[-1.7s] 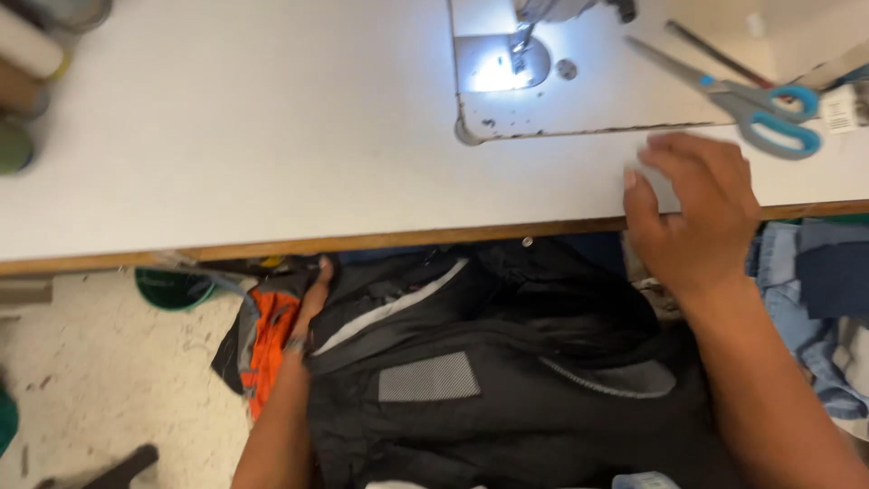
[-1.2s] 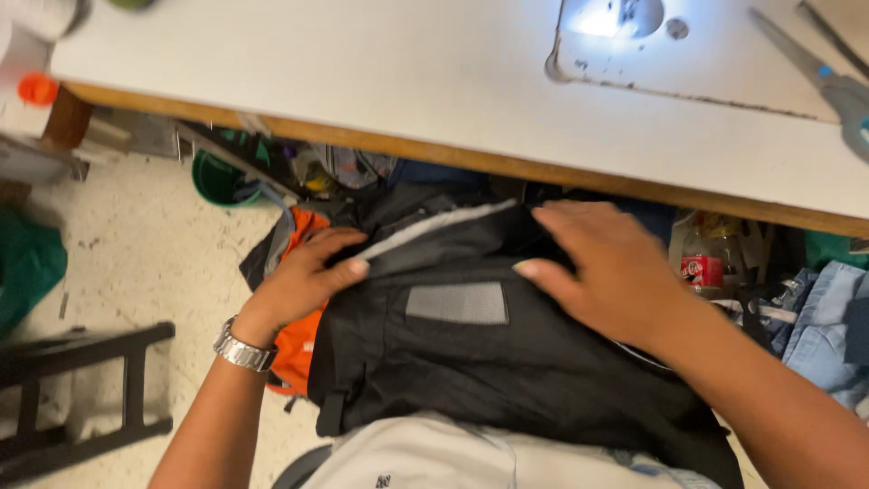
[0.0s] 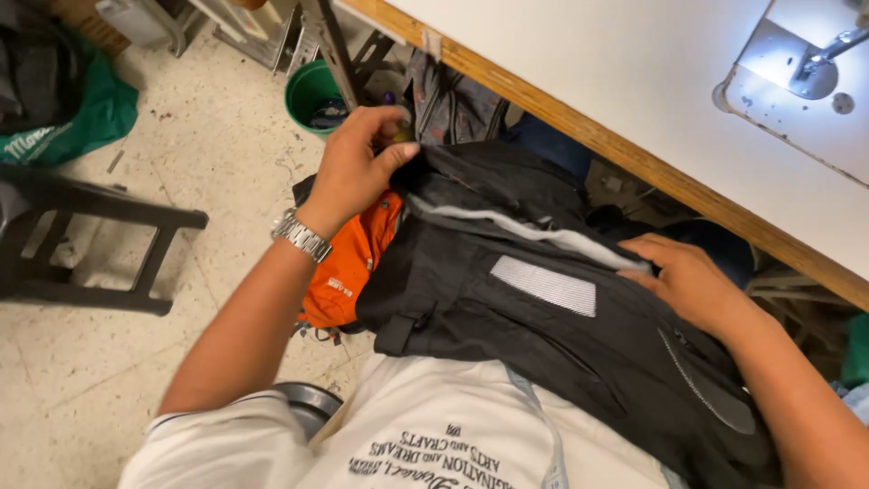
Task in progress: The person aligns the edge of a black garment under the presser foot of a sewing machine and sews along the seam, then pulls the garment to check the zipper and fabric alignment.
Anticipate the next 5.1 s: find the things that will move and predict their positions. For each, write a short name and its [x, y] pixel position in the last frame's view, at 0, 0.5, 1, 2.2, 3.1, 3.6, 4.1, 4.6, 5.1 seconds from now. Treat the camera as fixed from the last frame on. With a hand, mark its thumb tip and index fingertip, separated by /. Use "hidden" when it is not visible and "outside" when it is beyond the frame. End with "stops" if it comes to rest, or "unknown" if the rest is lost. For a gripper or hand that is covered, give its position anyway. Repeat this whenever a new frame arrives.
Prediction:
black jacket with reflective patches: [550, 306] [549, 299] [577, 250] [613, 300] [646, 308] [663, 253] [653, 268] [633, 298] [636, 321]
black zipper strip: hidden hidden hidden hidden hidden hidden hidden [622, 270] [679, 301]
left hand: [403, 142]/[400, 118] [399, 195]/[400, 186] [414, 74]/[408, 64] [531, 212]/[540, 176] [584, 188]/[563, 176] [523, 68]/[498, 71] [494, 22]/[485, 22] [510, 103]/[502, 84] [664, 301]/[663, 268]
right hand: [623, 274]/[619, 255] [672, 250]/[677, 238] [821, 296]/[831, 278] [563, 215]/[559, 202] [590, 209]/[590, 199] unknown

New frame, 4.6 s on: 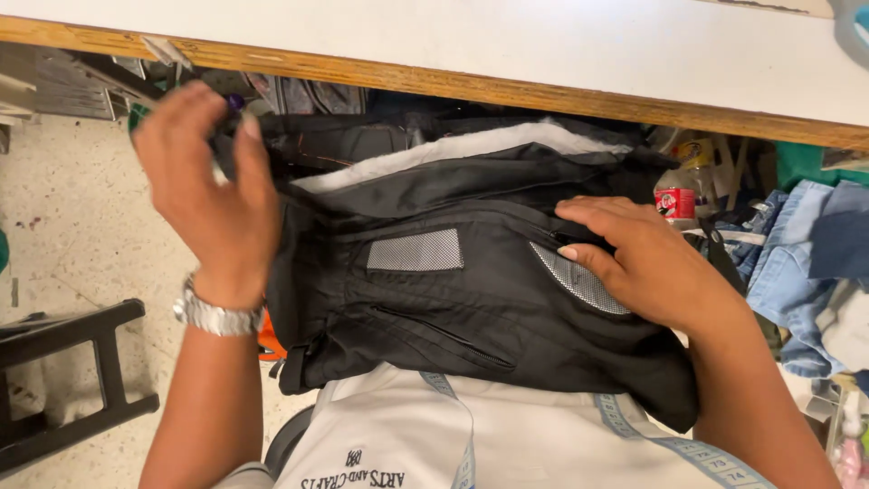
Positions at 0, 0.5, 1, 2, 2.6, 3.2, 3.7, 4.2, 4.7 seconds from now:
black jacket with reflective patches: [482, 265] [514, 271] [519, 274] [511, 257] [379, 299] [388, 303] [380, 308] [390, 289] [447, 248]
black zipper strip: [496, 211] [558, 221] [558, 219] [555, 249] [399, 245] [367, 263] [370, 258] [408, 220] [434, 161]
left hand: [242, 111]/[218, 92] [526, 242]/[524, 197] [542, 248]/[532, 208] [314, 277]/[298, 285] [304, 312]/[296, 304] [349, 313]/[306, 253] [313, 301]/[321, 280] [281, 274]/[290, 258] [327, 255]/[314, 232]
right hand: [567, 253]/[555, 210] [630, 226]/[631, 234] [614, 244]/[603, 202] [794, 246]/[770, 242] [411, 267]/[396, 231] [343, 272]/[339, 267] [341, 273]/[351, 269] [383, 239]/[392, 241] [415, 179]/[423, 172]

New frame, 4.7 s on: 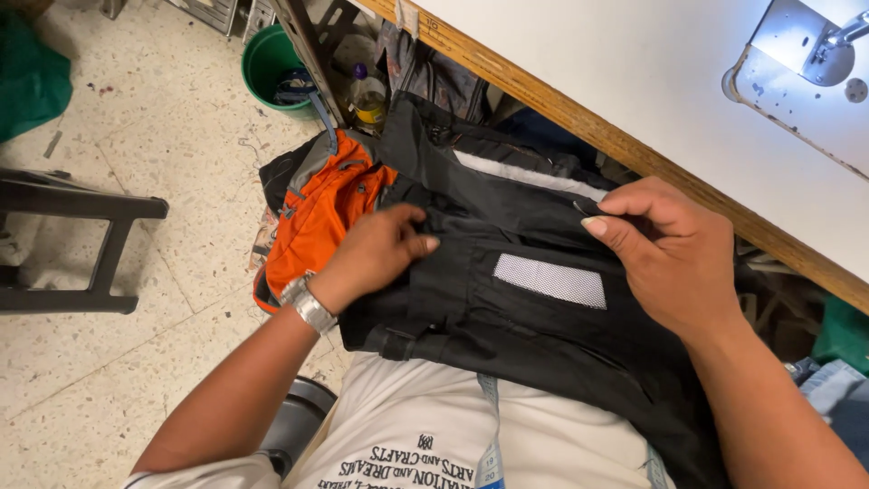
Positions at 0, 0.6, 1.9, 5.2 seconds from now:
black jacket with reflective patches: [543, 285] [543, 274] [547, 369] [514, 282]
black zipper strip: [592, 208] [576, 171] [526, 248] [639, 207]
left hand: [433, 244]/[424, 218] [415, 105]/[415, 116] [484, 276]/[495, 200] [431, 260]/[432, 250]
right hand: [592, 218]/[604, 215] [581, 200]/[575, 175] [537, 259]/[533, 244] [634, 146]/[646, 128]

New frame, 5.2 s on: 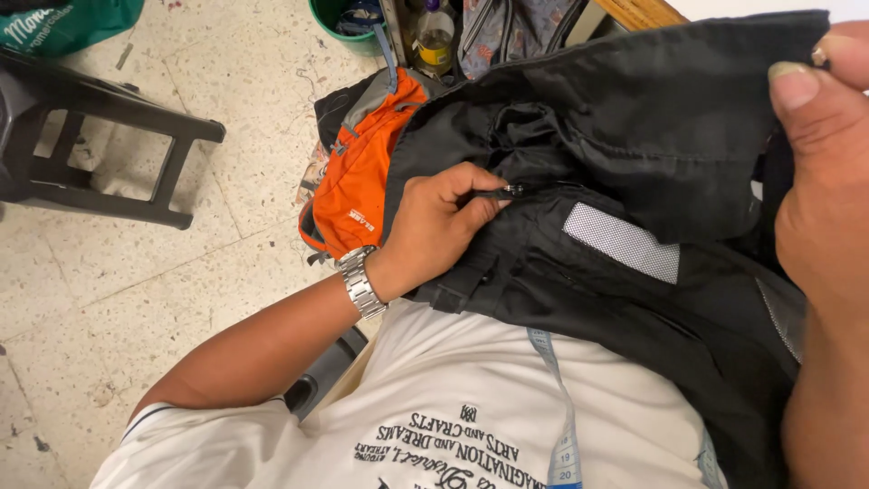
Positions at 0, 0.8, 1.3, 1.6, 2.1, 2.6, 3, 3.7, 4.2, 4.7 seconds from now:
black jacket with reflective patches: [597, 231] [618, 229] [670, 275] [667, 282] [678, 287] [696, 302] [708, 321] [689, 322] [681, 319] [676, 320]
black zipper strip: [781, 156] [747, 137] [708, 169] [712, 171] [725, 128] [715, 149] [729, 164] [675, 252] [654, 296] [665, 277]
left hand: [502, 200]/[505, 189] [517, 186]/[512, 156] [695, 94]/[708, 74] [673, 104]/[683, 86] [657, 101]/[664, 83] [647, 121]/[658, 101] [644, 128]/[658, 106] [564, 225]/[599, 203] [550, 260]/[563, 252] [550, 254]/[587, 228]
right hand: [796, 77]/[821, 54] [747, 74]/[775, 63] [701, 102]/[712, 87] [692, 107]/[693, 94] [683, 142]/[735, 69] [664, 205]/[692, 134] [699, 202]/[711, 162] [705, 253]/[736, 250] [704, 289]/[727, 282] [696, 273]/[708, 300]

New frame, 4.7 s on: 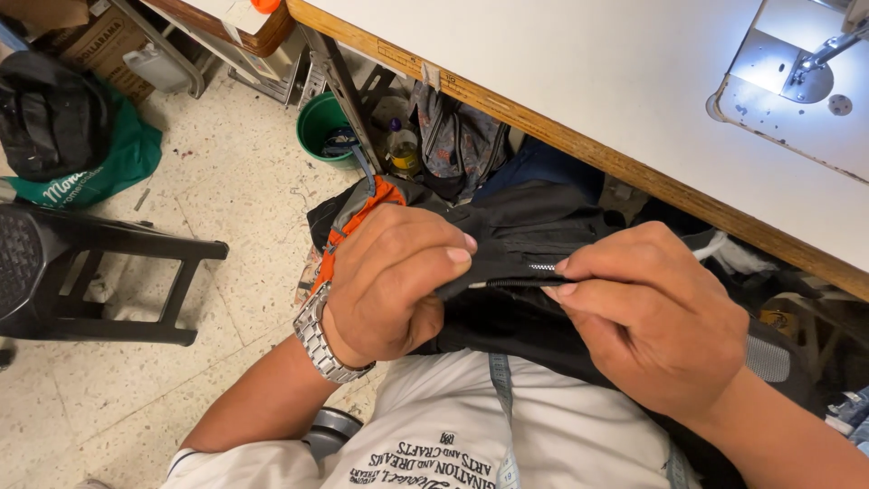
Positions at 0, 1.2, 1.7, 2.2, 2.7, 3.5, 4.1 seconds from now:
black jacket with reflective patches: [536, 310] [602, 308] [595, 339] [541, 351] [506, 392] [507, 360] [512, 353]
black zipper strip: [523, 283] [589, 153] [675, 135] [635, 163] [591, 177] [541, 201] [549, 228]
left hand: [437, 275]/[461, 258] [320, 10]/outside [468, 6]/outside [441, 56]/[458, 45] [482, 154]/[497, 149] [497, 213]/[502, 192] [506, 244]/[513, 225]
right hand: [555, 280]/[565, 297] [679, 251]/[690, 229] [610, 267]/[673, 206] [651, 245]/[659, 259] [540, 248]/[589, 192] [550, 226]/[563, 214] [557, 229]/[605, 234]

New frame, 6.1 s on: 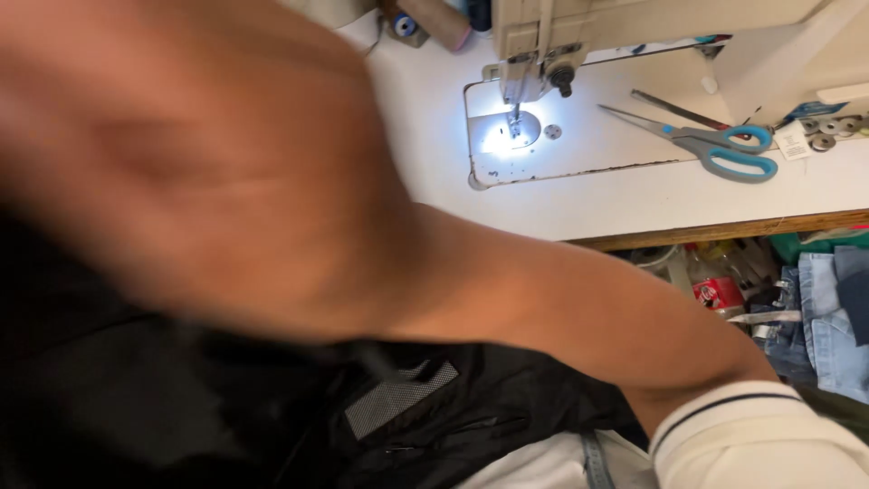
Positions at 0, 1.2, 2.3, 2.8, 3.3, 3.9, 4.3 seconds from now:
black jacket with reflective patches: [299, 407] [454, 231] [460, 248] [461, 239] stops
black zipper strip: hidden [534, 233] [528, 234] [527, 224] [525, 219] stops
right hand: [223, 125]/[204, 97] [518, 159]/[523, 160] [517, 158]/[521, 162] [518, 152]/[520, 155] stops

